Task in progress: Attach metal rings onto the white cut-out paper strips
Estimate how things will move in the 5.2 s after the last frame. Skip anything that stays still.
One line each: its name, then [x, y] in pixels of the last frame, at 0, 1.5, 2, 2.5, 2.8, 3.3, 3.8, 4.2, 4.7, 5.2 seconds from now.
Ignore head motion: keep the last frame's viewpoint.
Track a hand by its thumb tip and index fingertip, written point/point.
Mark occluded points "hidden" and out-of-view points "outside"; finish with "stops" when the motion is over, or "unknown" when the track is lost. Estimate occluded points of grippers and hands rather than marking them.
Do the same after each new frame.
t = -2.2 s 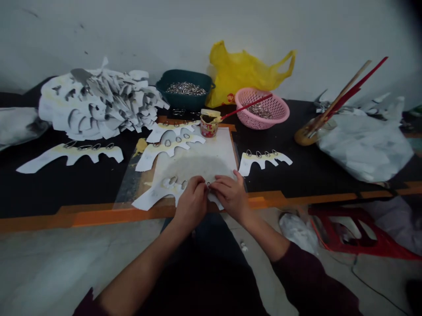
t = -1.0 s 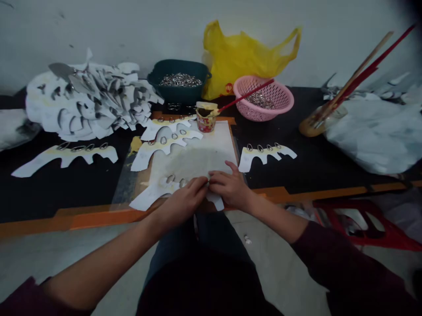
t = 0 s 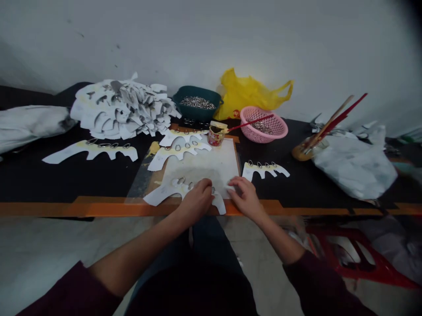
white cut-out paper strip with metal rings: [181, 189] [188, 198] [189, 200] [188, 200] [189, 203] [195, 204] [194, 202] [192, 202] [191, 203] [193, 198]
left hand: [211, 196]/[213, 196] [201, 213]/[195, 201] [204, 215]/[201, 205] [200, 213]/[199, 205] [205, 221]/[199, 216] [197, 216]/[198, 214] [196, 217]/[199, 212] [195, 217]/[194, 204] [194, 215]/[191, 204] [198, 227]/[197, 215]
right hand: [226, 192]/[225, 190] [221, 204]/[212, 201] [209, 216]/[212, 200] [209, 215]/[207, 201] [200, 213]/[200, 213] [201, 214]/[200, 213] [201, 216]/[203, 215] [202, 214]/[201, 212] [202, 210]/[198, 209] [187, 211]/[198, 213]

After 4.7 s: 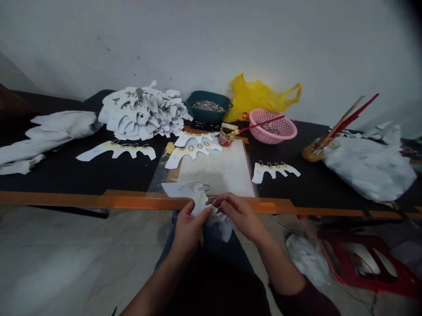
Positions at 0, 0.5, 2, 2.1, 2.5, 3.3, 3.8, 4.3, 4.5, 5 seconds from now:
white cut-out paper strip with metal rings: [202, 201] [204, 196] [142, 91] stops
white cut-out paper strip with metal rings: [274, 169] [274, 169] [274, 169] [273, 168] [274, 167] [225, 179] [208, 184] [209, 186] [209, 186] [205, 184]
left hand: [212, 207]/[207, 198] [216, 217]/[214, 207] unknown
right hand: [219, 202]/[215, 202] [206, 203]/[215, 205] [295, 173]/[290, 172] [294, 164]/[287, 162] [266, 159]/[260, 157] [224, 166]/[219, 165] [203, 170]/[203, 170] [207, 173]/[205, 175] [206, 176]/[201, 178] [205, 180]/[200, 183]

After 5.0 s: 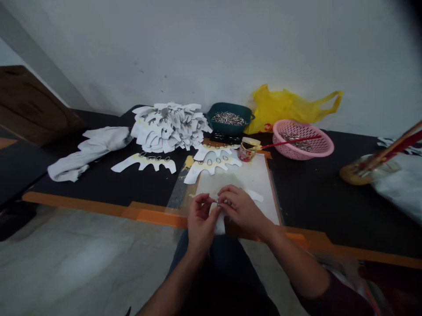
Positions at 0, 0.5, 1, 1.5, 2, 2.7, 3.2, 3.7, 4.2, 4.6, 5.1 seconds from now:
left hand: [219, 208]/[207, 197] [220, 202]/[213, 203] [222, 207]/[216, 205] [224, 214]/[218, 210] [221, 216]/[217, 210] [219, 216]/[214, 212] [217, 217]/[213, 214] [220, 221]/[215, 217] [221, 224]/[217, 219] stops
right hand: [224, 203]/[220, 207] [223, 206]/[219, 208] [225, 215]/[219, 216] [227, 215]/[221, 219] [224, 214]/[219, 204] [223, 216]/[220, 201] [224, 220]/[224, 210] [227, 222]/[225, 215] [226, 223]/[224, 212] [228, 223]/[224, 213] [226, 224]/[222, 226]

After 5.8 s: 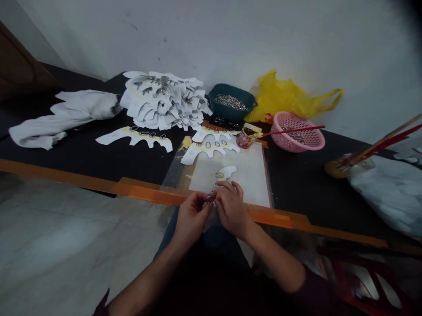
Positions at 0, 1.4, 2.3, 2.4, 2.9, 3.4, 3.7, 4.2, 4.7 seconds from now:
white cut-out paper strip with metal rings: [220, 183] [229, 203] [231, 210] [230, 212] [233, 215] [234, 214] [234, 215] [235, 216] [243, 215]
left hand: [214, 203]/[211, 201] [225, 196]/[222, 201] [224, 198]/[223, 198] [226, 199]/[223, 200] [229, 202]/[224, 201] [232, 201]/[228, 200] [235, 206]/[230, 201] [228, 203]/[227, 207] [248, 200]/[237, 201]
right hand: [221, 201]/[214, 203] [232, 192]/[238, 196] [237, 203]/[242, 209] [236, 205]/[243, 211] [240, 207]/[248, 217] [241, 206]/[250, 217] [241, 207]/[249, 217] [240, 208]/[248, 217] [261, 208]/[270, 219]

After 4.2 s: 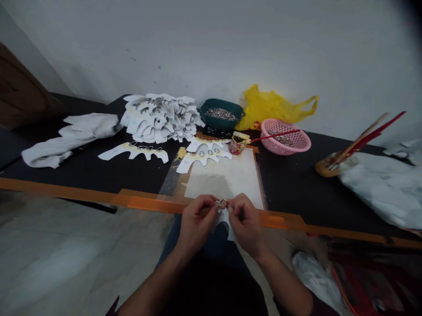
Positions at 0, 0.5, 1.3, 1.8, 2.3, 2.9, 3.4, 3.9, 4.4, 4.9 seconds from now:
white cut-out paper strip with metal rings: [224, 217] [229, 214] [227, 184] [228, 184] [227, 185] [228, 183] [227, 184] [223, 187] stops
left hand: [218, 206]/[218, 209] [233, 200]/[223, 202] [208, 188]/[206, 185] [206, 187]/[203, 181] [197, 184]/[197, 172] [208, 189]/[213, 187] [208, 192]/[215, 191] [208, 192]/[211, 195] [211, 190]/[210, 192] [210, 190]/[213, 189]
right hand: [230, 209]/[236, 217] [245, 207]/[252, 215] [219, 186]/[215, 186] [222, 190]/[212, 186] [219, 193]/[210, 191] [217, 189]/[214, 192] [216, 189]/[215, 192] [219, 188]/[216, 193] [224, 193]/[216, 195] [222, 198]/[215, 196]

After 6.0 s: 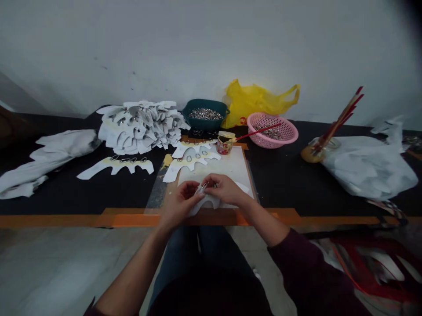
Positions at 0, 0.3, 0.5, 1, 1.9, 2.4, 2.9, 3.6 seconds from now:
white cut-out paper strip with metal rings: [210, 198] [207, 198] [206, 183] [198, 202] [191, 207] [197, 203] [205, 210] [206, 212]
left hand: [203, 192]/[200, 186] [200, 194]/[197, 184] [161, 198]/[166, 185] [203, 207]/[199, 205] [199, 209]/[194, 207] [185, 236]/[197, 215] [211, 202]/[206, 198] [213, 203]/[206, 202]
right hand: [205, 191]/[202, 187] [203, 190]/[198, 187] [208, 179]/[207, 175] [202, 197]/[200, 193] [204, 206]/[198, 205] [213, 195]/[212, 201] [208, 201]/[207, 202] [214, 208]/[208, 208]

